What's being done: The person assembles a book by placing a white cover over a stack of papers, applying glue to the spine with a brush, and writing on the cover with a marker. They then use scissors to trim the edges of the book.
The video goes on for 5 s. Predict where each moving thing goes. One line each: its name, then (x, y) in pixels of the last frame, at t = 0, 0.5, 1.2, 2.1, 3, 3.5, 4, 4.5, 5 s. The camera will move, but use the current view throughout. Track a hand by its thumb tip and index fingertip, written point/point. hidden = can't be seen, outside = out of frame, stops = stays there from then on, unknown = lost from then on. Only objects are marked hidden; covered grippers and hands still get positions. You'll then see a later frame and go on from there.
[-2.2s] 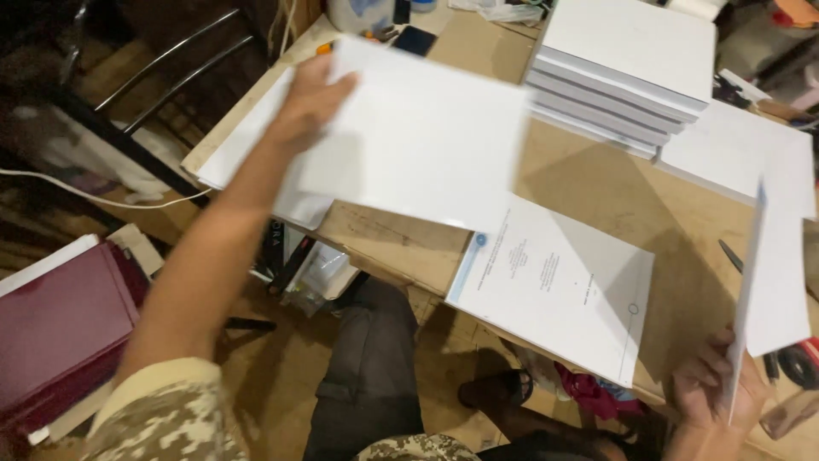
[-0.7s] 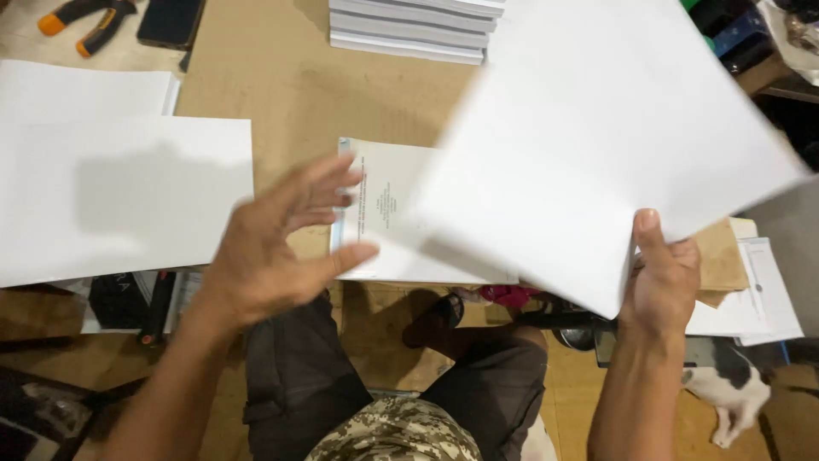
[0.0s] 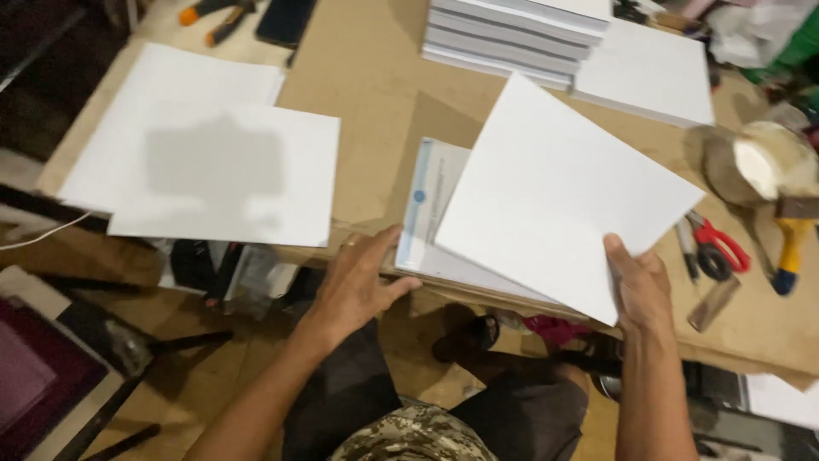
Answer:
stitched paper book block: (442, 218) (442, 218) hidden hidden (493, 221) (490, 219) (490, 215) (489, 222) (488, 223)
white cover sheet: (563, 199) (516, 203) (512, 208) (489, 220) (491, 222) (491, 219) (490, 216) (489, 222) (488, 223)
left hand: (414, 291)/(400, 230) (411, 280)/(402, 242) (406, 273)/(401, 264) (405, 275)/(404, 267) (409, 277)/(408, 267) (499, 298)/(504, 298) (390, 266)/(403, 263) (401, 269)/(407, 262) (411, 263)/(405, 251)
right hand: (606, 229)/(607, 222) (575, 224)/(604, 250) (566, 224)/(588, 249) (572, 249)/(582, 229) (573, 311)/(570, 302) (565, 313)/(564, 304) (572, 317)/(565, 302) (494, 301)/(471, 282) (701, 301)/(742, 298)

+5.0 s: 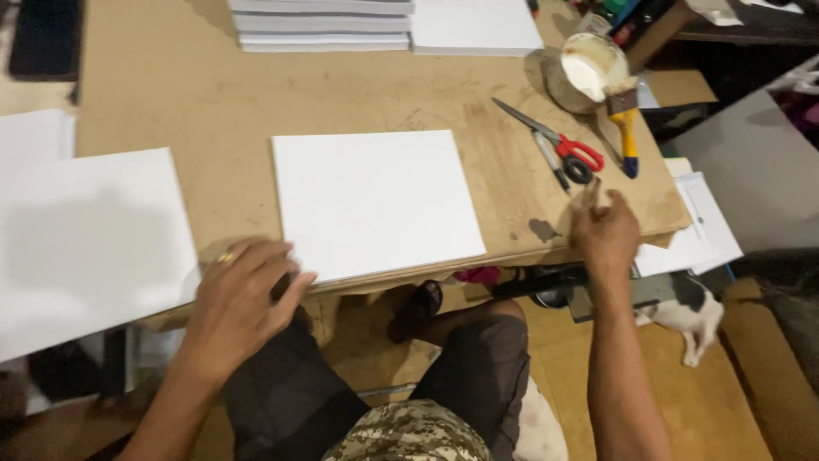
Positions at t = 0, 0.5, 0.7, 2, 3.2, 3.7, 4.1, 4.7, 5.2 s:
stitched paper book block: (376, 205) (376, 205) (376, 205) (376, 205) (376, 205) (376, 200) (349, 184) (341, 185) (342, 187)
white cover sheet: (376, 205) (376, 205) (376, 205) (376, 205) (376, 205) (376, 200) (349, 184) (341, 185) (342, 187)
brown comb: (589, 199) (472, 261) (321, 289) (329, 287) (528, 241) (528, 179) stops
gray and black marker pen: (552, 161) (552, 161) (552, 161) (552, 161) (552, 161) (545, 147) (547, 134) (382, 153) (374, 144)
left hand: (307, 275)/(295, 265) (299, 283)/(297, 201) (291, 290)/(294, 197) (287, 290)/(292, 200) (292, 294)/(293, 203) (326, 281)/(338, 270) (313, 261)/(324, 228) (408, 282)/(397, 262) (409, 282)/(400, 260)
right hand: (579, 207)/(607, 193) (474, 285)/(471, 258) (327, 318)/(315, 274) (335, 319)/(329, 274) (520, 255)/(532, 225) (549, 171)/(550, 156) (535, 155)/(536, 155) (361, 167)/(359, 170) (356, 160)/(357, 167)

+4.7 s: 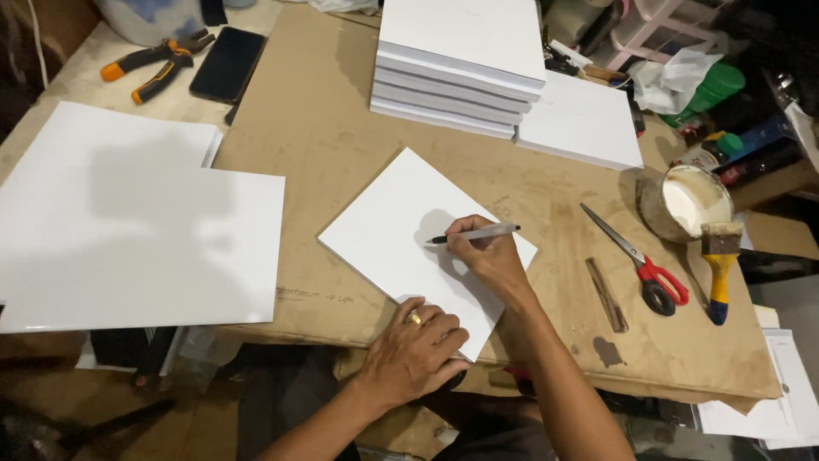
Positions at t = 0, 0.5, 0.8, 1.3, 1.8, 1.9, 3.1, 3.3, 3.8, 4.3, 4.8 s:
stitched paper book block: (426, 248) (426, 250) (422, 245) (440, 247) (431, 270) (412, 271) (413, 266) (416, 274) (420, 272) (413, 278) (412, 277)
white cover sheet: (426, 248) (426, 250) (422, 245) (440, 247) (431, 270) (412, 271) (413, 266) (416, 274) (420, 272) (413, 278) (412, 277)
gray and black marker pen: (476, 233) (472, 223) (518, 217) (590, 271) (596, 278) (592, 291) (592, 291) (592, 291) (569, 273) (455, 315) (459, 309)
left hand: (465, 362)/(461, 340) (466, 362)/(463, 338) (472, 360)/(467, 336) (473, 351)/(472, 329) (414, 362)/(427, 363) (361, 369)/(384, 356) (409, 417)/(414, 357) (350, 356)/(377, 327) (373, 359)/(411, 338) (388, 372)/(402, 363) (384, 371)/(403, 362)
right hand: (450, 238)/(448, 240) (448, 231)/(446, 237) (493, 216)/(490, 217) (570, 276)/(580, 275) (584, 291)/(586, 277) (545, 305)/(533, 303) (545, 306)/(534, 299) (620, 316)/(599, 333) (586, 301)/(593, 264) (427, 317)/(421, 325) (429, 313)/(418, 321)

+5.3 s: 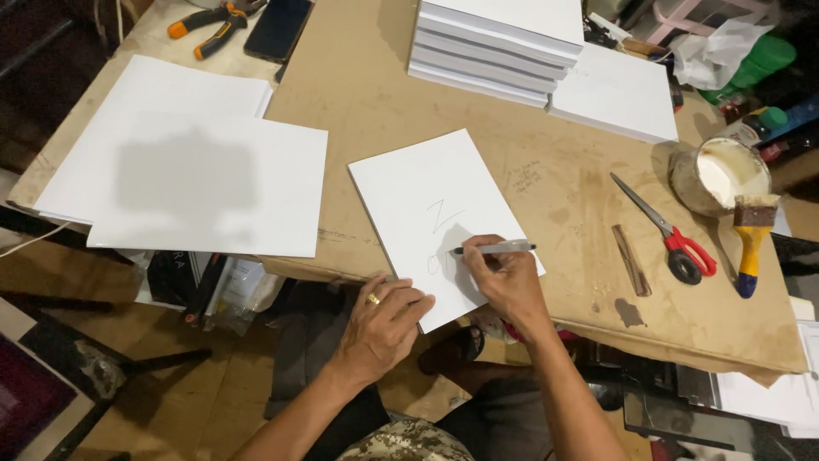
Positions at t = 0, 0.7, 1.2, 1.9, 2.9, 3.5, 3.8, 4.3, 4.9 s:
stitched paper book block: (444, 225) (444, 226) (444, 225) (444, 225) (587, 203) (470, 249) (462, 251) (440, 259) (480, 277)
gray and black marker pen: (494, 248) (523, 245) (519, 244) (523, 246) hidden (608, 219) stops
red and black scissors: (671, 234) (671, 234) (671, 234) (671, 234) (674, 243) (689, 275) (692, 346) (548, 439) (519, 453)
left hand: (409, 311)/(430, 301) (408, 314)/(431, 302) (407, 314)/(431, 302) (408, 313)/(432, 302) (594, 121)/(543, 171) (425, 328)/(417, 305) (480, 338)/(474, 327) (353, 306)/(367, 301) (516, 372)/(502, 349)
right hand: (472, 250)/(461, 260) (495, 245)/(487, 257) (496, 245)/(485, 254) (495, 251)/(498, 269) (679, 273)/(688, 271) (687, 305)/(698, 294) (679, 383)/(691, 384) (512, 456)/outside outside

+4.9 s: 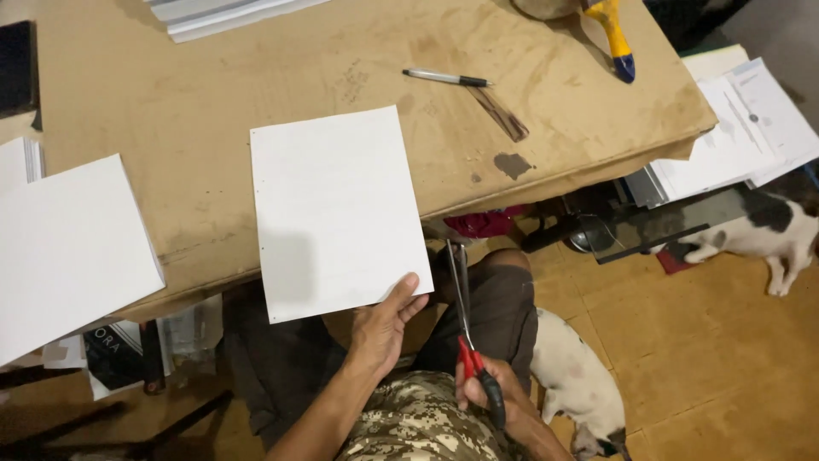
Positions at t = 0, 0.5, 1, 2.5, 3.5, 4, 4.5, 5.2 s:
stitched paper book block: (339, 211) (340, 212) (341, 212) (338, 215) (344, 215) (351, 222) (350, 225) (355, 260)
red and black scissors: (467, 346) (450, 335) (449, 333) (448, 334) (437, 319) (446, 330) (451, 345) (448, 342)
left hand: (415, 281)/(404, 265) (420, 283)/(417, 279) (421, 284)/(406, 268) (383, 287)/(387, 287) (379, 293)/(377, 291) (384, 301)/(382, 299) (382, 303)/(384, 300) (384, 341)/(372, 321)
right hand: (467, 382)/(456, 383) (450, 370)/(442, 394) (448, 373)/(444, 394) (434, 379)/(454, 391) (423, 363)/(436, 381) (428, 378)/(453, 395) (439, 392)/(452, 406) (425, 379)/(416, 369)

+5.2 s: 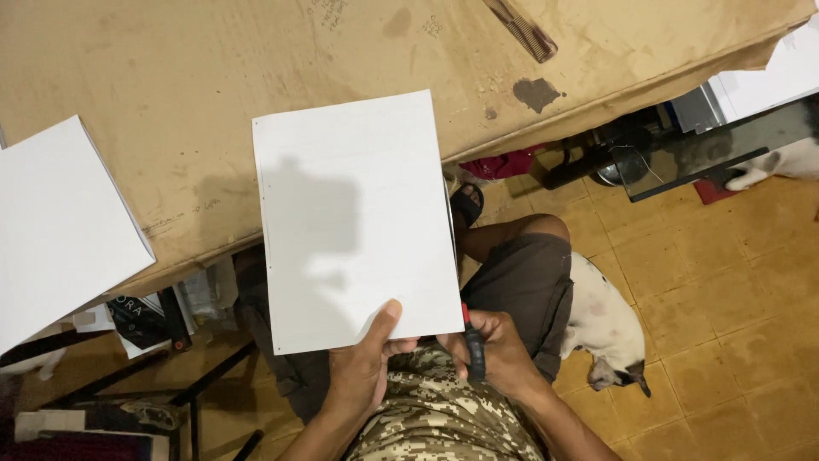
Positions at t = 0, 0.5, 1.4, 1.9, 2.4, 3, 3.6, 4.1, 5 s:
stitched paper book block: (357, 222) (360, 225) (366, 260) (368, 263) (364, 279) (364, 281) (363, 287) (315, 168) (329, 166)
red and black scissors: (465, 310) (467, 320) (464, 312) (466, 312) (463, 298) (465, 307) (464, 293) (500, 279) (470, 308)
left hand: (395, 307)/(382, 284) (397, 312)/(376, 281) (395, 345)/(349, 308) (396, 348)/(354, 314) (396, 365)/(367, 343) (397, 367)/(368, 347) (380, 372)/(369, 355) (228, 208)/(187, 161) (433, 231)/(430, 230)
right hand: (441, 342)/(432, 331) (444, 351)/(430, 331) (440, 340)/(430, 329) (439, 343)/(434, 328) (435, 324)/(433, 319) (436, 325)/(434, 320) (446, 317)/(449, 325) (474, 298)/(482, 324) (464, 343)/(463, 367)

